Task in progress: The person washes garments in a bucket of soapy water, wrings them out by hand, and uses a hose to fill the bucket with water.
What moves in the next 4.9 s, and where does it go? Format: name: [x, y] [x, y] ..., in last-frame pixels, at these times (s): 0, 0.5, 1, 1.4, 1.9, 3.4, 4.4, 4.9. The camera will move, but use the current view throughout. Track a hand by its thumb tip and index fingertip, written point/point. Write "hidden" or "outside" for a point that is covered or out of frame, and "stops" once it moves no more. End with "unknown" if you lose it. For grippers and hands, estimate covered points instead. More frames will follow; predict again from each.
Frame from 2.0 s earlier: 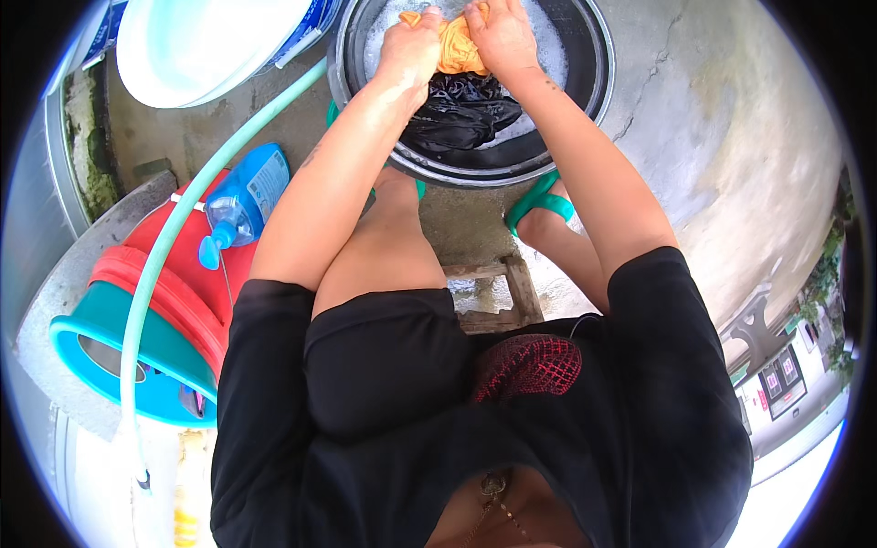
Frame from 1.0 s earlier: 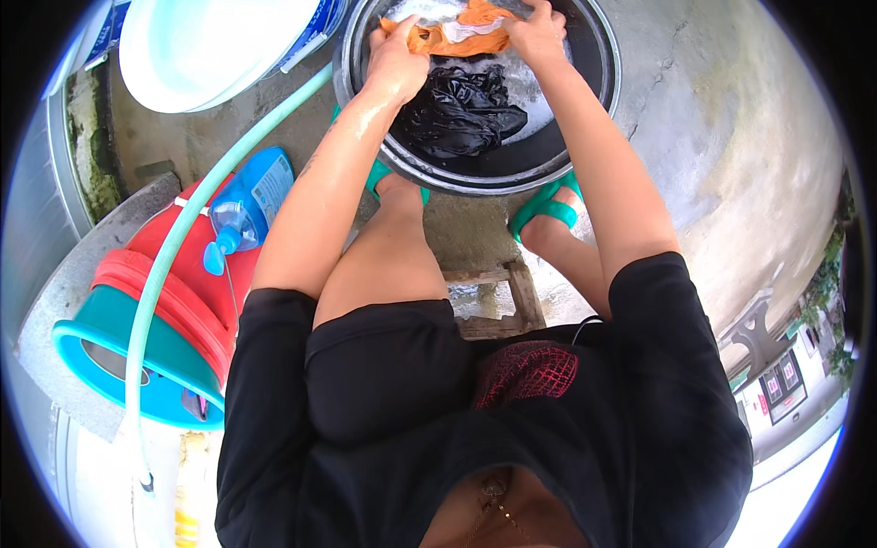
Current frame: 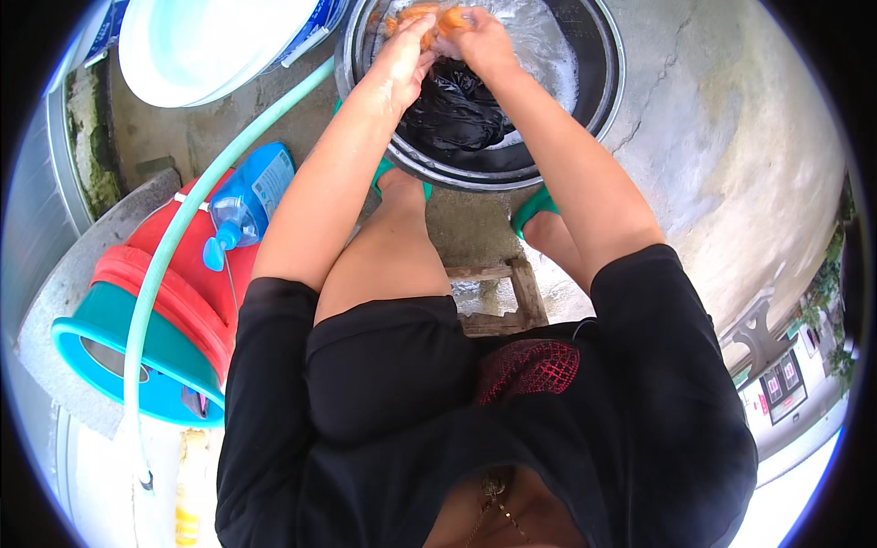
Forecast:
orange underwear with printed waistband: [438, 23] [457, 51] [386, 55] [458, 30] [507, 41] [461, 16] [571, 9] [522, 23]
left hand: [428, 16]/[433, 17] [440, 11]/[454, 24] [405, 14]/[425, 22] [426, 11]/[430, 10] [436, 36]/[410, 10] outside outside outside
right hand: [445, 13]/[441, 18] outside/[484, 3] [360, 66]/[383, 46] outside/[490, 5] [571, 15]/[562, 3] [573, 23]/[569, 24] outside [583, 39]/[577, 38]

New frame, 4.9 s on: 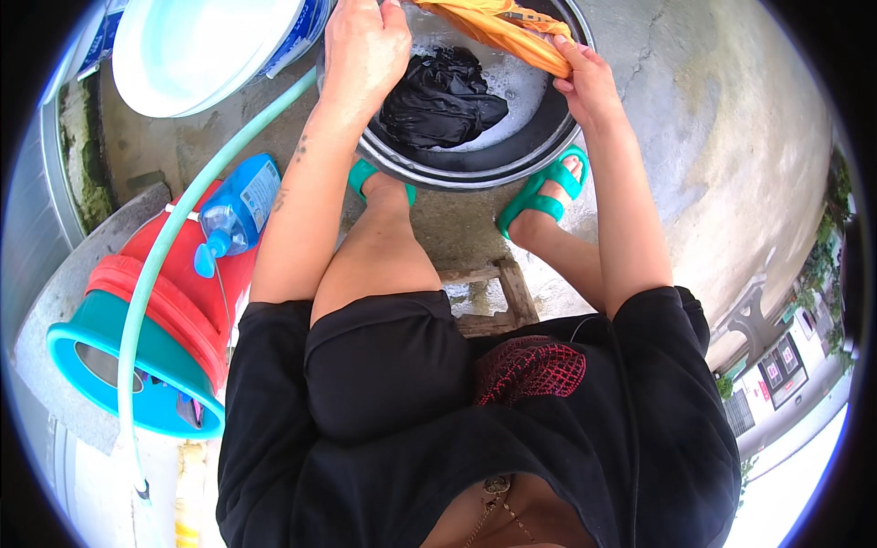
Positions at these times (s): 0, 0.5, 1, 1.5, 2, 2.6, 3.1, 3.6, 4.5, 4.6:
orange underwear with printed waistband: [500, 27] [457, 38] [425, 58] [459, 106] [479, 51] [465, 42] [488, 52] [493, 39] [465, 13] [453, 23]
left hand: outside outside [429, 26]/[430, 39] [385, 104]/[364, 103] [341, 25]/[325, 21] [369, 58]/[364, 51] [359, 46]/[339, 29] [379, 29]/[367, 27] [383, 51]/[397, 12] [398, 68]/[418, 34]
right hand: [560, 41]/[555, 40] [536, 69]/[534, 68] [445, 38]/[440, 30] [556, 94]/[562, 88] [646, 27]/[639, 31] [552, 68]/[560, 66] [622, 55]/[635, 60] [634, 48]/[639, 52] [569, 60]/[567, 32] [520, 90]/[516, 52]

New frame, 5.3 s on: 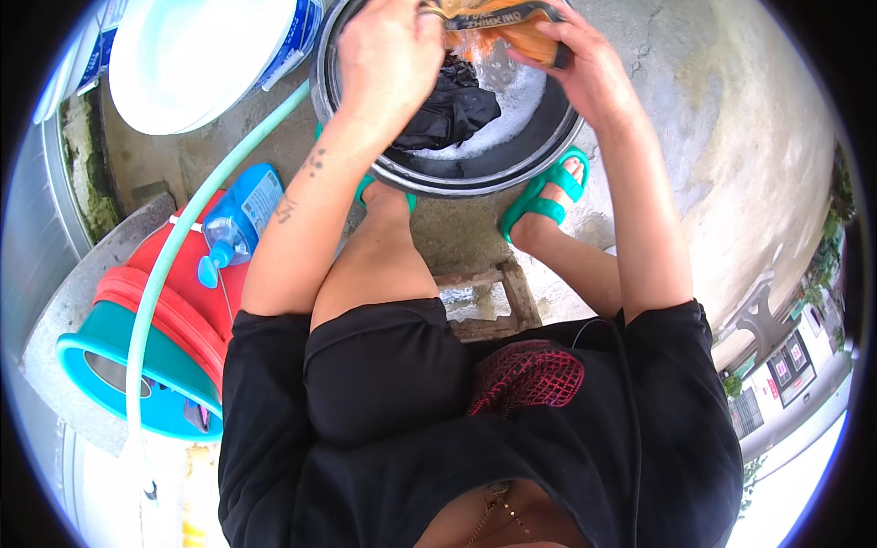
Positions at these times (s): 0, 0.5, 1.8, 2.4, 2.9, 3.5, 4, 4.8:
orange underwear with printed waistband: [493, 27] [461, 36] [413, 59] [459, 23] [481, 33] [450, 65] [489, 26] [448, 29]
left hand: [440, 10]/outside [435, 58]/[435, 53] [429, 13]/[450, 19] [441, 62]/[424, 44] [447, 52]/[454, 55] [428, 26]/[445, 31] [427, 43]/[421, 33] [432, 38]/[418, 27]
right hand: [544, 16]/outside [514, 67]/[511, 49] [384, 86]/[380, 65] [491, 71]/[472, 44] [484, 55]/[481, 51] [436, 23]/[445, 19] [499, 40]/[500, 29] [489, 32]/[497, 8]

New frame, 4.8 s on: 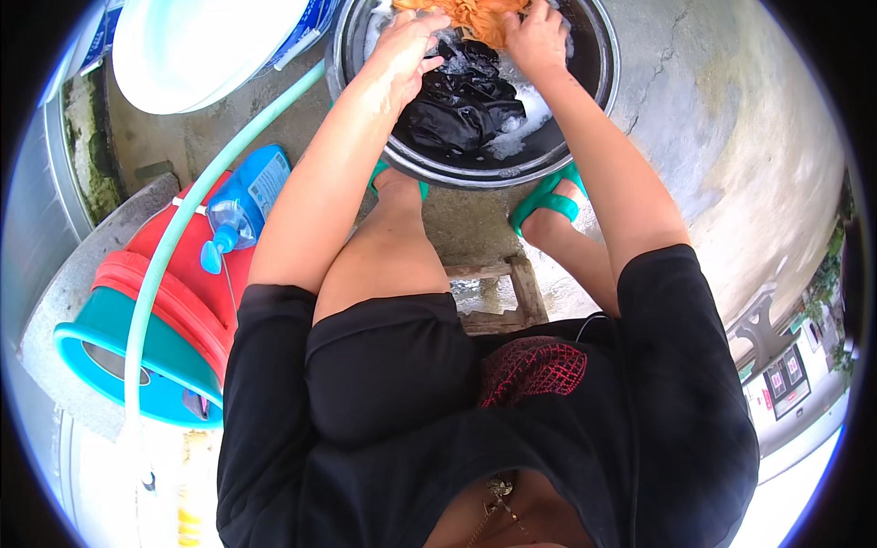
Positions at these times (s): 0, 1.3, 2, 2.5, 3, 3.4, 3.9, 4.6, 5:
orange underwear with printed waistband: [469, 16] [500, 28] [483, 23] [437, 50] [478, 16] [465, 25] [496, 39] [502, 43] [518, 5]
left hand: [453, 25]/[437, 13] [438, 28]/[444, 23] [453, 7]/[465, 8] [435, 15]/[457, 24] [448, 20]/[435, 18] [452, 33]/[445, 27] [438, 23]/[423, 27] [433, 38]/[432, 29] [530, 18]/[530, 11]
right hand: [510, 22]/outside [514, 31]/[521, 25] [501, 12]/[510, 9] [409, 84]/[422, 69] [515, 25]/[519, 9] [492, 41]/[482, 30] [550, 51]/[542, 30] [588, 43]/[584, 27] outside

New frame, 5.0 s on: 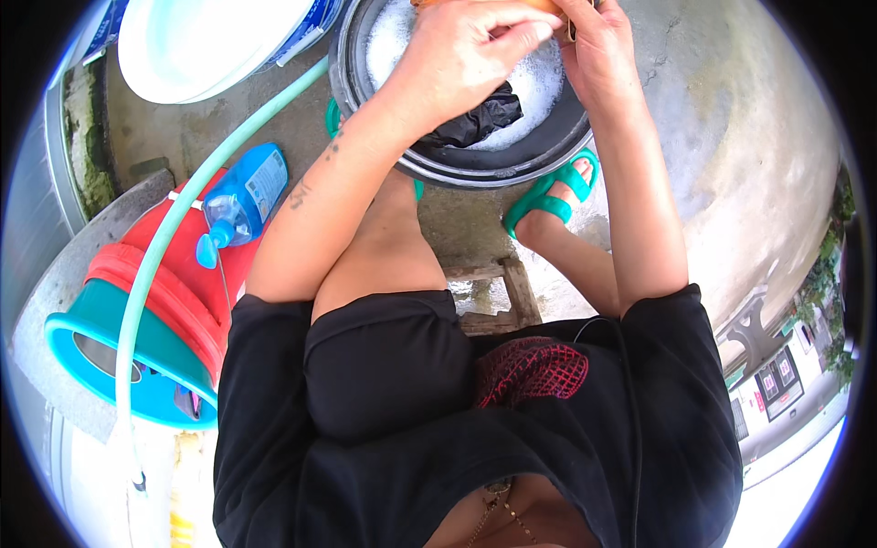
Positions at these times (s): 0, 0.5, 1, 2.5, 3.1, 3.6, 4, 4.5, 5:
orange underwear with printed waistband: [514, 7] [478, 21] [432, 56] [484, 76] [448, 76] [464, 138] [477, 129] [475, 123] [400, 151]
left hand: [526, 19]/[526, 13] [463, 42]/[472, 48] [435, 30]/[456, 29] [501, 64]/[516, 78] [468, 62]/[476, 57] [490, 134]/[477, 132] [470, 131]/[451, 100] [453, 129]/[456, 97] [428, 125]/[424, 99]
right hand: outside [518, 54]/[517, 39] [411, 63]/[428, 39] [504, 37]/[466, 25] [502, 94]/[479, 51] [478, 101]/[448, 63] [480, 118]/[485, 96] [466, 138]/[465, 116] [471, 114]/[439, 84]

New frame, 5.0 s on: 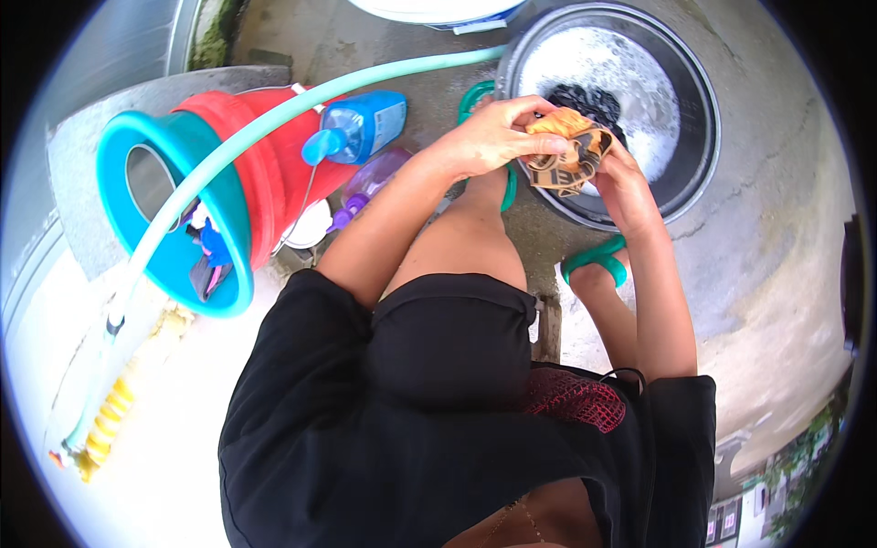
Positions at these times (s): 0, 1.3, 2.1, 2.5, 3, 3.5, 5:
orange underwear with printed waistband: [565, 151] [237, 249] stops
black garment: [592, 108] [564, 131] [692, 149] [616, 117] [590, 116] [601, 113] [611, 114]
left hand: [564, 147]/[564, 125] [320, 227]/[298, 194] [562, 68]/[566, 64] [578, 93]/[575, 79] [574, 133]/[560, 104] [566, 159]/[562, 130] [580, 107]/[629, 80]
right hand: [594, 155]/[577, 119] [601, 110]/[614, 111] [787, 245]/[778, 157] [616, 181]/[614, 172] [611, 131]/[620, 132] [648, 113]/[646, 115] [618, 138]/[653, 104]

